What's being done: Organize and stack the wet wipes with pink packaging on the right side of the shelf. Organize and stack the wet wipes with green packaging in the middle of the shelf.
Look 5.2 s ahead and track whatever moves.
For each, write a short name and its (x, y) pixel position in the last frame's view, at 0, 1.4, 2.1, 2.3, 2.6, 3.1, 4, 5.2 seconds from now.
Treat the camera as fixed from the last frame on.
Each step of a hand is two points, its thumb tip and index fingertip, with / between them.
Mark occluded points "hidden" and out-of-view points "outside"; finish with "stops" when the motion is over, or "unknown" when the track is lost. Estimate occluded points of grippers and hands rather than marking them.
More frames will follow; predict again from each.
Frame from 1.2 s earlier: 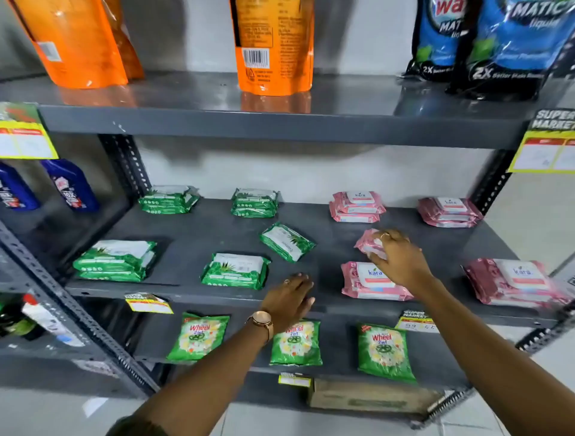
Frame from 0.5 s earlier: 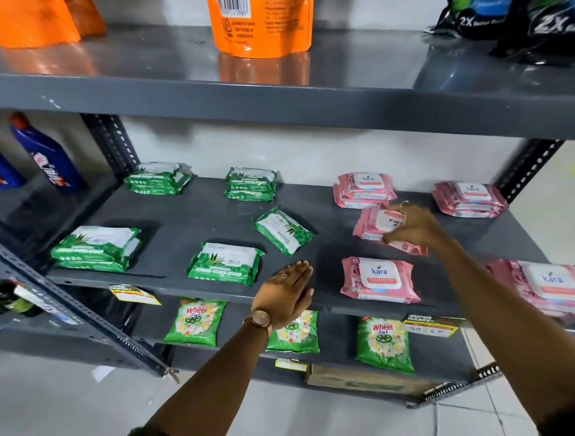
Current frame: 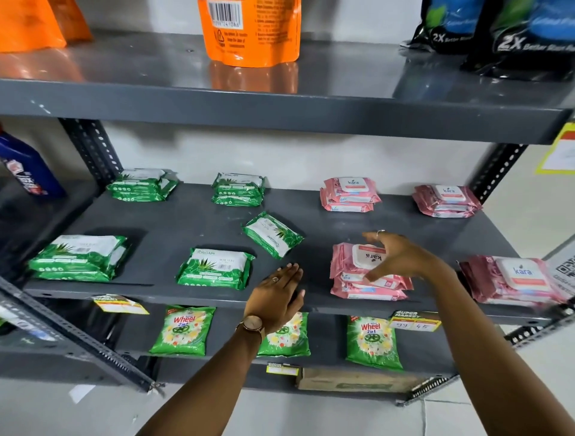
green wet wipes pack: (273, 234) (273, 234) (273, 234) (273, 234) (268, 234) (249, 228) (212, 262) (211, 259)
left hand: (301, 292)/(300, 270) (300, 293)/(300, 273) (301, 291)/(301, 270) (298, 288)/(298, 258) (181, 250)/(183, 231) (162, 265)/(159, 243) stops
right hand: (365, 281)/(363, 237) (367, 282)/(366, 241) (362, 282)/(357, 244) (341, 255)/(345, 222) (272, 246)/(292, 239) (248, 241)/(260, 223) (235, 248)/(188, 244) (195, 271)/(229, 242)

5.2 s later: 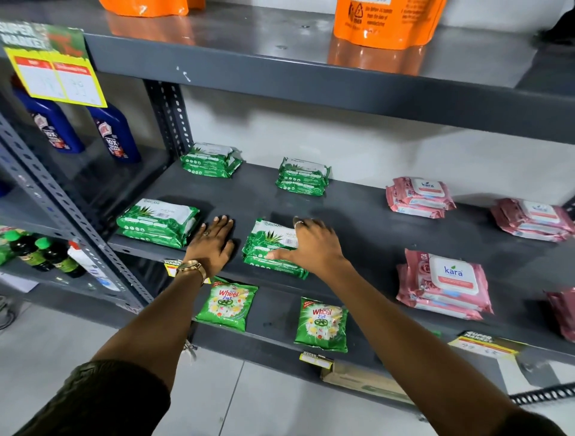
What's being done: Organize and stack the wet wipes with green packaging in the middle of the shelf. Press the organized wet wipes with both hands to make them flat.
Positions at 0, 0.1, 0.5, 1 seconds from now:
left hand: (231, 238)/(230, 219) (230, 229)/(227, 218) (306, 242)/(302, 218) (304, 245)/(301, 222)
right hand: (268, 253)/(298, 229) (289, 235)/(317, 216) (428, 254)/(449, 235) (427, 265)/(446, 251)

